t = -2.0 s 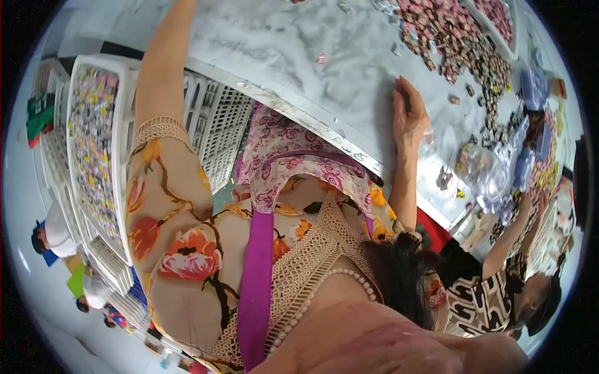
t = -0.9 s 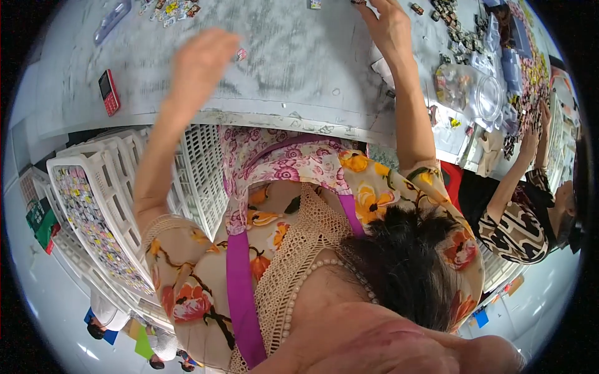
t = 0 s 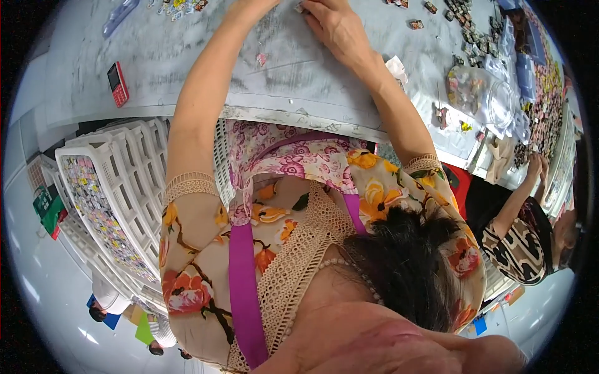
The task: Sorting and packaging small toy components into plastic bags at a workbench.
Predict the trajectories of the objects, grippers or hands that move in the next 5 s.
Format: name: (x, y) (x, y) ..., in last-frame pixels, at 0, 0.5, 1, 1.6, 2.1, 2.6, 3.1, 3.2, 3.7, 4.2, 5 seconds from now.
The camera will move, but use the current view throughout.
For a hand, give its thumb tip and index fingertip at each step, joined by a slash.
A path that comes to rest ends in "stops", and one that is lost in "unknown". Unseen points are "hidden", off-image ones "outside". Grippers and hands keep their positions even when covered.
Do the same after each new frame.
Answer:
blue-white miniature packet: (299, 8) (285, 18) (285, 18) (285, 18) (285, 18) (285, 25) (283, 23) (284, 24) (284, 23) (278, 57) (277, 55)
brown miniature packet: (335, 11) (306, 15) (305, 18) (304, 21) (299, 18) (298, 14) (298, 19) (297, 20) (295, 19) (287, 49) (290, 51)
yellow miniature packet: hidden hidden hidden hidden (268, 22) (276, 26) (276, 25) (277, 26) (275, 23) (270, 59) (266, 58)
left hand: outside outside outside outside (269, 30)/(266, 20) (275, 33)/(271, 17) (277, 35)/(275, 20) (278, 34)/(276, 20) (278, 26)/(277, 15) (272, 62)/(272, 46) (234, 34)/(228, 20)
right hand: (308, 17)/(306, 7) (301, 21)/(297, 4) (294, 33)/(284, 26) (313, 27)/(307, 7) (307, 22)/(301, 9) (301, 18)/(305, 12) (307, 22)/(301, 11) (304, 23)/(297, 12) (301, 23)/(299, 15) (295, 55)/(287, 42) (299, 55)/(288, 36)

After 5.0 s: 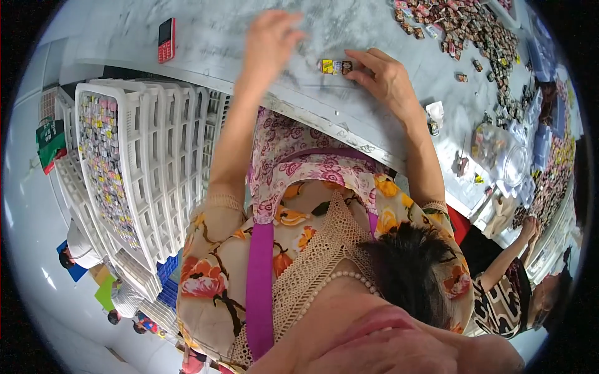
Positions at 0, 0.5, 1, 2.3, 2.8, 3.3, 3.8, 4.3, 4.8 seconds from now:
yellow miniature packet: hidden hidden (268, 9) (321, 30) (321, 31) (329, 37) stops
brown miniature packet: hidden hidden hidden (331, 33) (331, 33) (339, 38) stops
dark brown miniature packet: hidden hidden hidden (356, 34) (355, 33) (333, 19) stops
left hand: (298, 34)/(296, 18) outside (275, 8)/(276, 3) (325, 36)/(315, 36) (327, 38)/(326, 27) (313, 8)/outside (311, 34)/(309, 21) (316, 43)/(317, 31) (316, 43)/(319, 30)
right hand: (352, 73)/(348, 52) (346, 32)/(340, 17) outside (359, 43)/(357, 28) (361, 41)/(359, 27) (361, 4)/outside (341, 3)/outside (367, 27)/(366, 16) (358, 45)/(354, 30)

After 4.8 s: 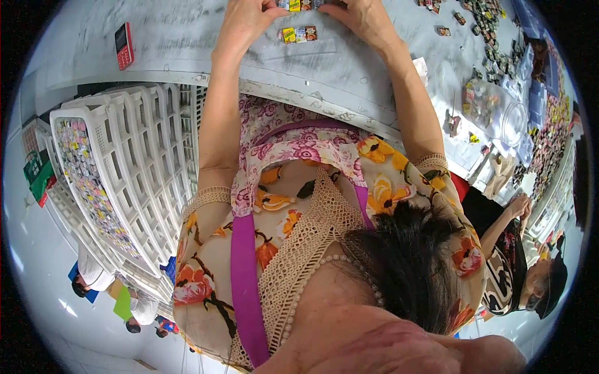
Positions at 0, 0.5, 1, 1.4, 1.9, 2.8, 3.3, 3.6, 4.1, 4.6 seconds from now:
black miniature packet: hidden hidden hidden hidden (454, 19) hidden hidden (328, 5) stops
left hand: (280, 14)/(282, 0) (278, 15)/outside (276, 15)/outside (274, 14)/outside (277, 13)/outside (320, 295)/(359, 307) (356, 312)/(396, 303) (342, 313)/(397, 302) outside outside
right hand: (326, 9)/outside (333, 7)/outside (464, 33)/(474, 30) (470, 29)/(477, 29) (435, 13)/(442, 6) (348, 10)/outside (343, 8)/outside (337, 5)/outside (458, 16)/(462, 6) (462, 6)/(465, 2)

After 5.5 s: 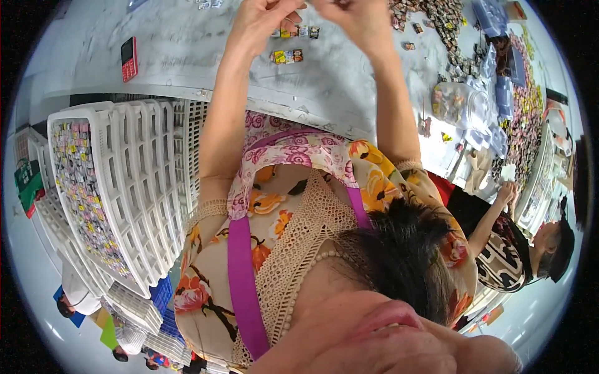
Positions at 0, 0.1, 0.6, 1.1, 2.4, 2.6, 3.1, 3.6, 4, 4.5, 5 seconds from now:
black miniature packet: hidden (295, 4) (263, 21) (272, 30) stops
left hand: (300, 2)/outside (285, 2)/outside (264, 24)/(267, 14) (272, 32)/(272, 23) (263, 43)/(262, 23) (263, 42)/(264, 23) (264, 39)/(267, 19) unknown
right hand: (333, 5)/outside (301, 8)/outside (329, 22)/(330, 5) (325, 45)/(323, 27) (337, 30)/(337, 21) (341, 25)/(338, 20) (337, 30)/(332, 22) (335, 31)/(333, 23) (331, 31)/(328, 23) (339, 25)/(335, 19) outside

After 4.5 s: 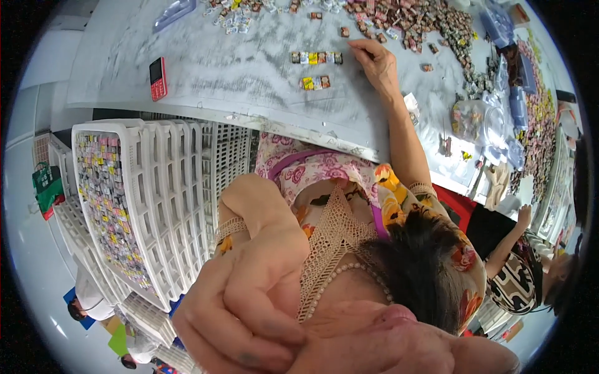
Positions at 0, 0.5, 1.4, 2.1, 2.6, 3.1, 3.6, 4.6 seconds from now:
yellow miniature packet: (313, 58) (313, 58) (313, 58) (312, 58) (312, 58) (311, 73) (309, 93) (309, 91)
brown miniature packet: (322, 57) (322, 57) (322, 57) (320, 58) (321, 58) (320, 72) (317, 92) (317, 90)
blue-white miniature packet: (304, 58) (304, 58) (304, 58) (303, 58) (304, 58) (301, 72) (300, 95) (300, 90)
blue-white miniature packet: (330, 57) (330, 57) (330, 57) (329, 57) (329, 58) (328, 71) (325, 91) (326, 89)
black miniature packet: (339, 58) (339, 58) (339, 58) (337, 58) (337, 58) (336, 69) (332, 90) (334, 88)
black miniature packet: (296, 58) (296, 58) (296, 58) (293, 56) (296, 56) (292, 73) (292, 95) (291, 92)
pink miniature packet: hidden hidden (356, 51) (347, 56) hidden hidden hidden (342, 86)
left hand: (260, 367)/outside (225, 348)/(180, 361) (280, 65)/(278, 49) (293, 67)/(294, 49) (300, 64)/(301, 51) (298, 80)/(299, 63) (300, 102)/(298, 86) (299, 99)/(293, 84)
right hand: (355, 49)/(351, 42) outside (353, 57)/(354, 46) (348, 63)/(347, 52) (335, 66)/(333, 53) (334, 77)/(332, 65) (329, 99)/(327, 84) (343, 91)/(344, 79)

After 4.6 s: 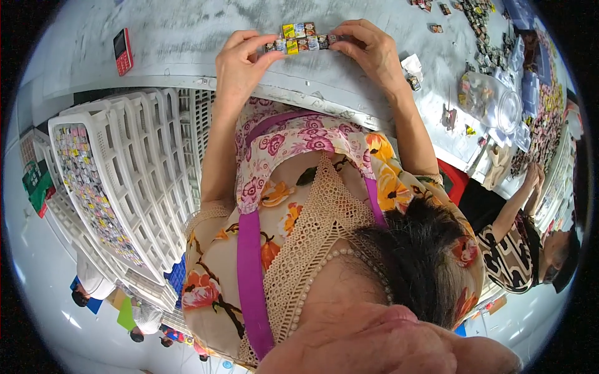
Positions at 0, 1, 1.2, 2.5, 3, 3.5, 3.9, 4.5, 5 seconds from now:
left hand: (281, 54)/(273, 37) (304, 44)/(306, 23) (299, 47)/(300, 28) (302, 48)/(293, 18) (298, 58)/(293, 22) (297, 58)/(302, 33) (293, 54)/(301, 36) (308, 55)/(313, 30) (311, 52)/(313, 28)
right hand: (334, 46)/(336, 32) (323, 44)/(320, 33) (318, 46)/(316, 34) outside (316, 47)/(312, 31) (319, 47)/(310, 35) (328, 59)/(312, 39) (341, 40)/(333, 26) (338, 41)/(328, 27)

